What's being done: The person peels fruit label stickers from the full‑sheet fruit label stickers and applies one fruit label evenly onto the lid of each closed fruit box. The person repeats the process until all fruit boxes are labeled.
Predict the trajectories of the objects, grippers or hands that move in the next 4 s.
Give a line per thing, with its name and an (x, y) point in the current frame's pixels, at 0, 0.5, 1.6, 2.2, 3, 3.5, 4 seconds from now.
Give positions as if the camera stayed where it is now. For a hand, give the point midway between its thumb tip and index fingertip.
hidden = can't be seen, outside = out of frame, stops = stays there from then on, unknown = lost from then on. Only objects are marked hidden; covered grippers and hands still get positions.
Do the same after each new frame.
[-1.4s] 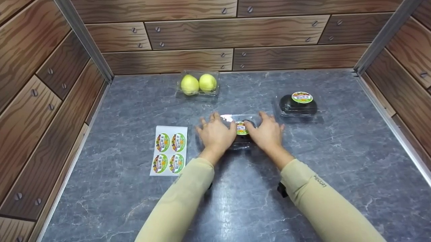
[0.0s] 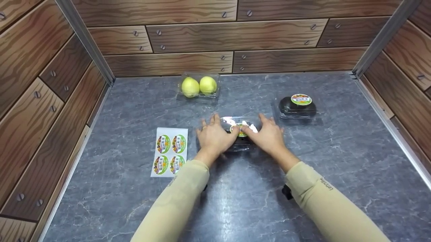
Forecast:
right hand: (257, 123) (258, 123) (258, 124) (258, 125) (260, 125) (265, 123) (274, 130)

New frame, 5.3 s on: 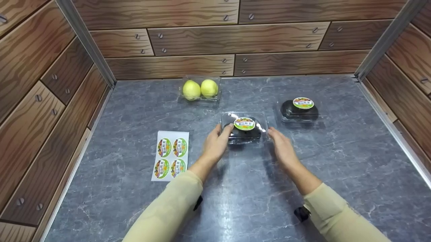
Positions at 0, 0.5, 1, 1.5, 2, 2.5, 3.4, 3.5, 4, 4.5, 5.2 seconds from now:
clear plastic box with dark avocado: (244, 129) (245, 119) (247, 111) stops
oval colorful fruit label sticker: (244, 124) (246, 113) (247, 105) stops
left hand: (231, 127) (233, 115) (234, 107) (235, 106) (235, 105) (231, 104) (187, 85) (185, 85) (184, 84) (186, 84) (189, 85)
right hand: (275, 132) (274, 123) (276, 113) (277, 112) (277, 112) (277, 109) (231, 87) (227, 86) (223, 87) (223, 89) (222, 91)

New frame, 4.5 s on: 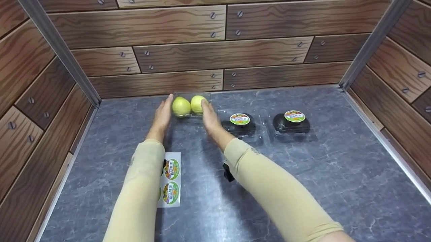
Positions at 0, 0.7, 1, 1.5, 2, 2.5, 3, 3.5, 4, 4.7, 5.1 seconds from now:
clear plastic box with two yellow pears: (191, 106) (190, 107) (188, 109) (185, 117) (185, 124) (187, 130) (188, 135) (191, 140) (193, 145) (196, 151) (199, 157)
left hand: (175, 101) (179, 102) (177, 105) (174, 114) (174, 123) (176, 129) (178, 135) (180, 140) (182, 146) (185, 154) (187, 158)
right hand: (214, 105) (213, 107) (212, 109) (211, 114) (212, 121) (215, 125) (219, 132) (222, 138) (225, 142) unknown

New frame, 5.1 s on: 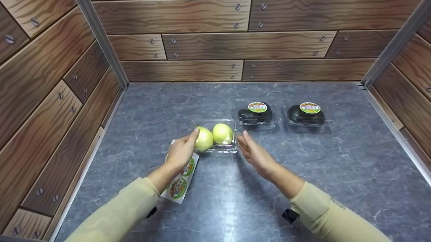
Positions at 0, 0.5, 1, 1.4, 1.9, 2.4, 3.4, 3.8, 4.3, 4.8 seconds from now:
clear plastic box with two yellow pears: (215, 136) (219, 141) (223, 144) (224, 144) (226, 149) (235, 151) (245, 152) stops
left hand: (204, 137) (207, 141) (209, 139) (210, 137) (213, 142) (222, 149) (230, 152) (232, 149) (211, 137) (181, 135)
right hand: (247, 138) (252, 143) (260, 142) unknown

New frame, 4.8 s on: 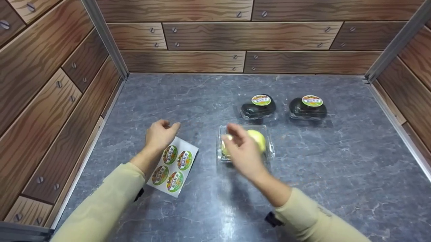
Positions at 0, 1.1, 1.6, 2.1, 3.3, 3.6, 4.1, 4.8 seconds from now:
white sheet of fruit label stickers: (172, 166) (172, 167) (173, 167) (173, 160) (195, 122) (200, 115) (200, 115) (196, 118)
left hand: (181, 126) (177, 138) (178, 138) (176, 135) (190, 104) (196, 110) (195, 117) (198, 113)
right hand: (230, 133) (202, 152) (201, 151) (201, 145) (221, 112) (227, 108) (234, 105) (216, 108)

